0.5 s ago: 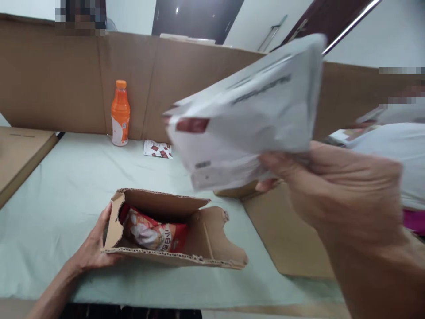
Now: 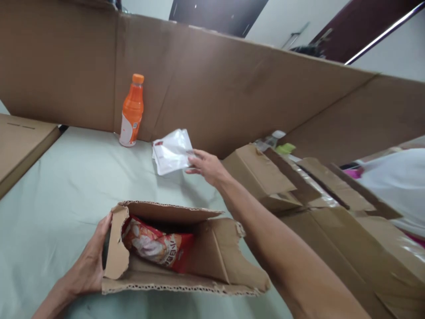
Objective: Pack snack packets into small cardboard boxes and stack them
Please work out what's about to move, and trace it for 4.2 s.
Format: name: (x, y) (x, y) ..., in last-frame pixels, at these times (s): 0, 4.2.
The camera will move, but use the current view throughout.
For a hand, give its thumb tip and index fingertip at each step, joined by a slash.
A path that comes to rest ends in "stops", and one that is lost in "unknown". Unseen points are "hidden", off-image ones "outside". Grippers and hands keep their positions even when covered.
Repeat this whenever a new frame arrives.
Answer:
white snack packet: (172, 152) (142, 151)
small cardboard box: (259, 175) (240, 188)
right hand: (186, 155)/(186, 156) (247, 186)/(237, 183)

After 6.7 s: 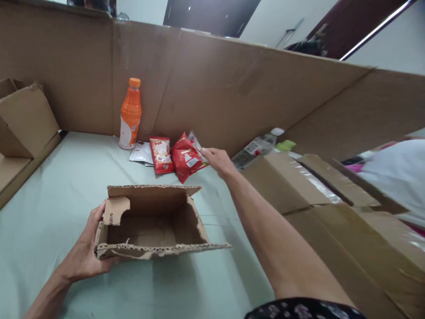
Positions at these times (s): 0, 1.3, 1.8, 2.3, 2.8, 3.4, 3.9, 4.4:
bunch of red snack packets: (188, 157) (197, 161) stops
white packet with brown squares: hidden hidden hidden hidden (195, 297) (177, 271) (203, 248) hidden
small cardboard box: (153, 223) hidden hidden hidden (30, 142) stops
small cardboard box: (339, 257) (339, 257) (339, 257) (266, 254) (192, 296) (200, 312) (194, 280) (180, 272)
right hand: (202, 151)/(200, 157) (191, 205)/(189, 200) (292, 201)/(300, 185) (313, 268)/(289, 247) outside/(212, 314) (207, 284)/(189, 265) (231, 286)/(214, 289) unknown

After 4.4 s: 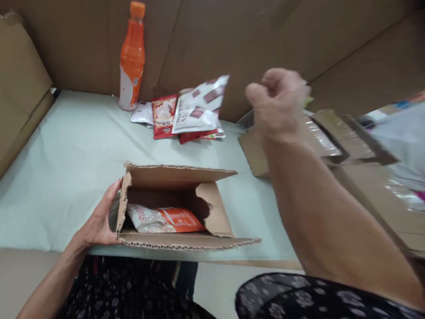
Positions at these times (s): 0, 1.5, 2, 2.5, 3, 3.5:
orange and white snack packet: (166, 220) (162, 214) (196, 84) (170, 104) stops
small cardboard box: (176, 208) (174, 218) (172, 210) (154, 186) (53, 93) (59, 75)
left hand: (129, 239)/(119, 180) (132, 236)/(119, 180) (132, 232)/(118, 180) (115, 219)/(89, 172) (70, 120)/(24, 104) (110, 160)/(105, 150)

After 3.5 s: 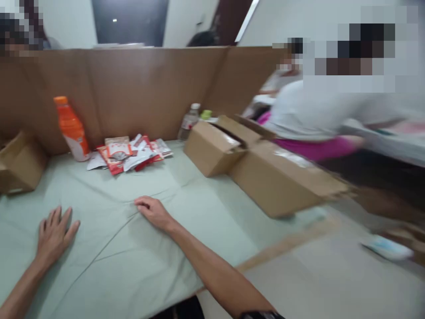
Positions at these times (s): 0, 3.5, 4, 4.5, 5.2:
small cardboard box: (286, 180) (286, 180) (284, 172) (254, 202) (166, 267)
right hand: (141, 207)/(135, 207) (185, 197)/(183, 192) (281, 173)/(298, 156) (268, 200)/(268, 205) (172, 280)/(154, 258)

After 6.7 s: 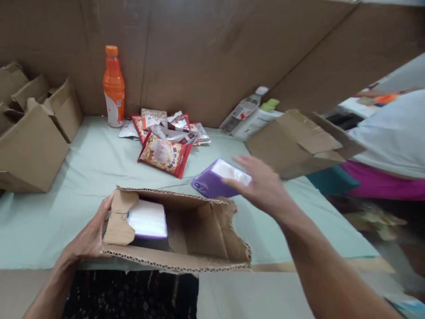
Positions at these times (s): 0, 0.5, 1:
purple tissue pack: (231, 199) (224, 177) (224, 177)
purple tissue pack: (147, 220) (145, 222) (411, 109)
small cardboard box: (176, 230) (171, 238) (164, 221)
left hand: (120, 250)/(117, 190) (128, 246)/(120, 188) (119, 250)/(117, 185)

